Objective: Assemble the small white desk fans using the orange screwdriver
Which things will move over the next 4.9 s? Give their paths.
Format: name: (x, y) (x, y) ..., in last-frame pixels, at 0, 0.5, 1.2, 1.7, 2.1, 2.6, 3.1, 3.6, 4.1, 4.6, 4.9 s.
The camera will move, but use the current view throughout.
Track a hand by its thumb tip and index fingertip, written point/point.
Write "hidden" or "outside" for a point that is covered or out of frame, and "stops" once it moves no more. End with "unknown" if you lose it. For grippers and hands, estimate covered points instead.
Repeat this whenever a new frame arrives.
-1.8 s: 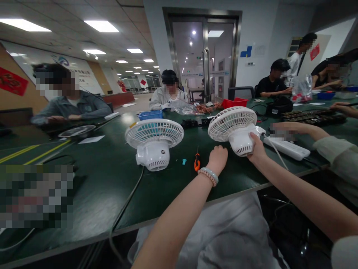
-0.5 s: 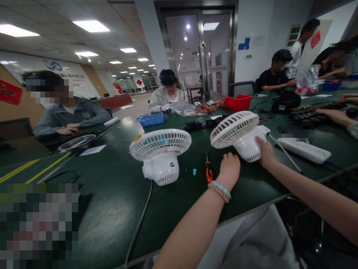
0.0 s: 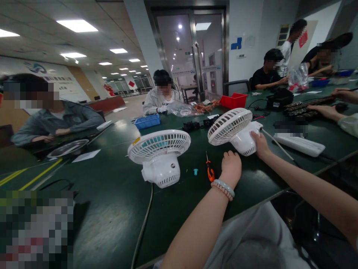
white desk fan: (235, 131) (233, 130) (237, 129) (242, 128) (243, 127) (246, 126) stops
orange and black screwdriver: (210, 170) (210, 170) (210, 170) (209, 165) (204, 172) (204, 172) (189, 174) (191, 179) stops
left hand: (235, 159)/(235, 158) (236, 167)/(232, 157) (235, 174)/(230, 159) (237, 191)/(230, 167) (210, 225)/(217, 194) (207, 222)/(215, 197) (208, 230)/(212, 197) (179, 179)/(156, 172) (178, 178)/(154, 168) stops

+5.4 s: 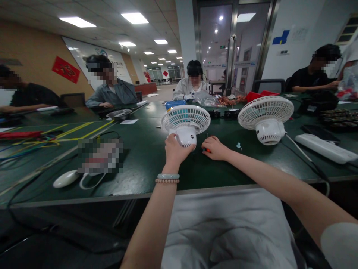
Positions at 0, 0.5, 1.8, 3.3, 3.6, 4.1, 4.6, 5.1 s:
small teal knob: (204, 149) (205, 148) (207, 147) (209, 144) (209, 143) (209, 143) (208, 143) hidden
left hand: (192, 146)/(176, 135) (194, 146)/(176, 134) (194, 146)/(175, 134) (198, 147)/(178, 134) (198, 147)/(179, 134) (198, 147)/(179, 132) (198, 147)/(179, 133) (198, 142)/(179, 127)
right hand: (205, 153)/(204, 151) (205, 151)/(202, 147) (207, 149)/(204, 145) (211, 144)/(206, 143) (212, 144)/(207, 142) (211, 145)/(206, 143) (211, 144)/(205, 142) (202, 143)/(200, 137)

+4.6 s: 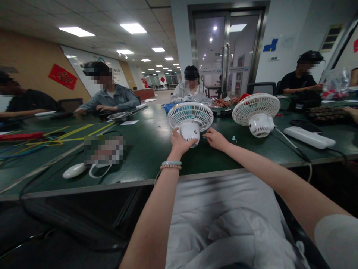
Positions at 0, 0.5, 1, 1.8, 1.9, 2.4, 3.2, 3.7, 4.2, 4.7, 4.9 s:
small teal knob: (205, 136) hidden hidden (207, 135) (207, 135) (209, 132) (203, 129) (201, 130) stops
left hand: (195, 141)/(178, 129) (196, 136)/(178, 123) (195, 135)/(179, 122) (195, 134)/(179, 122) (196, 134)/(179, 122) (185, 124)/(176, 119) (194, 128)/(176, 120) (196, 130)/(177, 121) stops
right hand: (208, 138)/(203, 136) (200, 138)/(198, 133) (202, 137)/(198, 135) (210, 137)/(205, 136) (211, 137)/(206, 136) (210, 134)/(206, 132) (206, 131)/(203, 128) (203, 132)/(200, 129) (203, 132)/(199, 130) stops

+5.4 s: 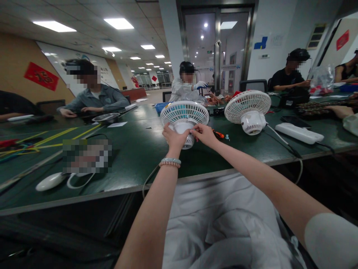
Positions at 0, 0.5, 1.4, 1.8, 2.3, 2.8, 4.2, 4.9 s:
left hand: (188, 131)/(170, 123) (188, 131)/(171, 124) (187, 131)/(171, 124) (187, 131)/(171, 124) (187, 131)/(172, 124) (188, 131)/(172, 125) (183, 131)/(172, 123) (194, 135)/(195, 129)
right hand: (191, 132)/(192, 132) (191, 130)/(193, 134) (192, 131)/(192, 133) (192, 133)/(191, 130) (193, 134)/(191, 130) (193, 134)/(192, 129) (208, 139)/(205, 140) (208, 136)/(205, 136)

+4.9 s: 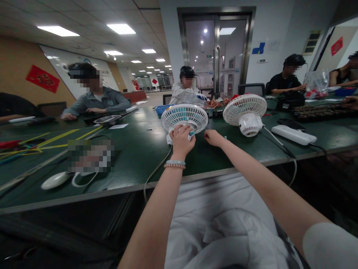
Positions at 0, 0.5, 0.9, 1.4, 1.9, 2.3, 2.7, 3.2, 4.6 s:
orange and black screwdriver: (217, 136) (217, 136) (217, 136) (217, 136) (217, 136) (217, 136) (217, 136) (213, 134) (217, 122)
right hand: (207, 138)/(205, 138) (198, 134)/(195, 136) (196, 133)/(194, 133) (195, 134)/(194, 135) (197, 135)/(193, 135) (196, 136)/(192, 135) (198, 138)/(192, 134) (213, 139)/(214, 133) (227, 116)/(227, 122)

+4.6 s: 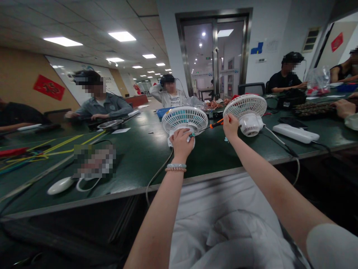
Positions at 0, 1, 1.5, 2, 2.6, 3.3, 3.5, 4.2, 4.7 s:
right hand: (227, 116)/(227, 123) (224, 115)/(223, 121) (223, 116)/(223, 119) (223, 115)/(220, 114) (229, 116)/(221, 115) (228, 116)/(225, 113) stops

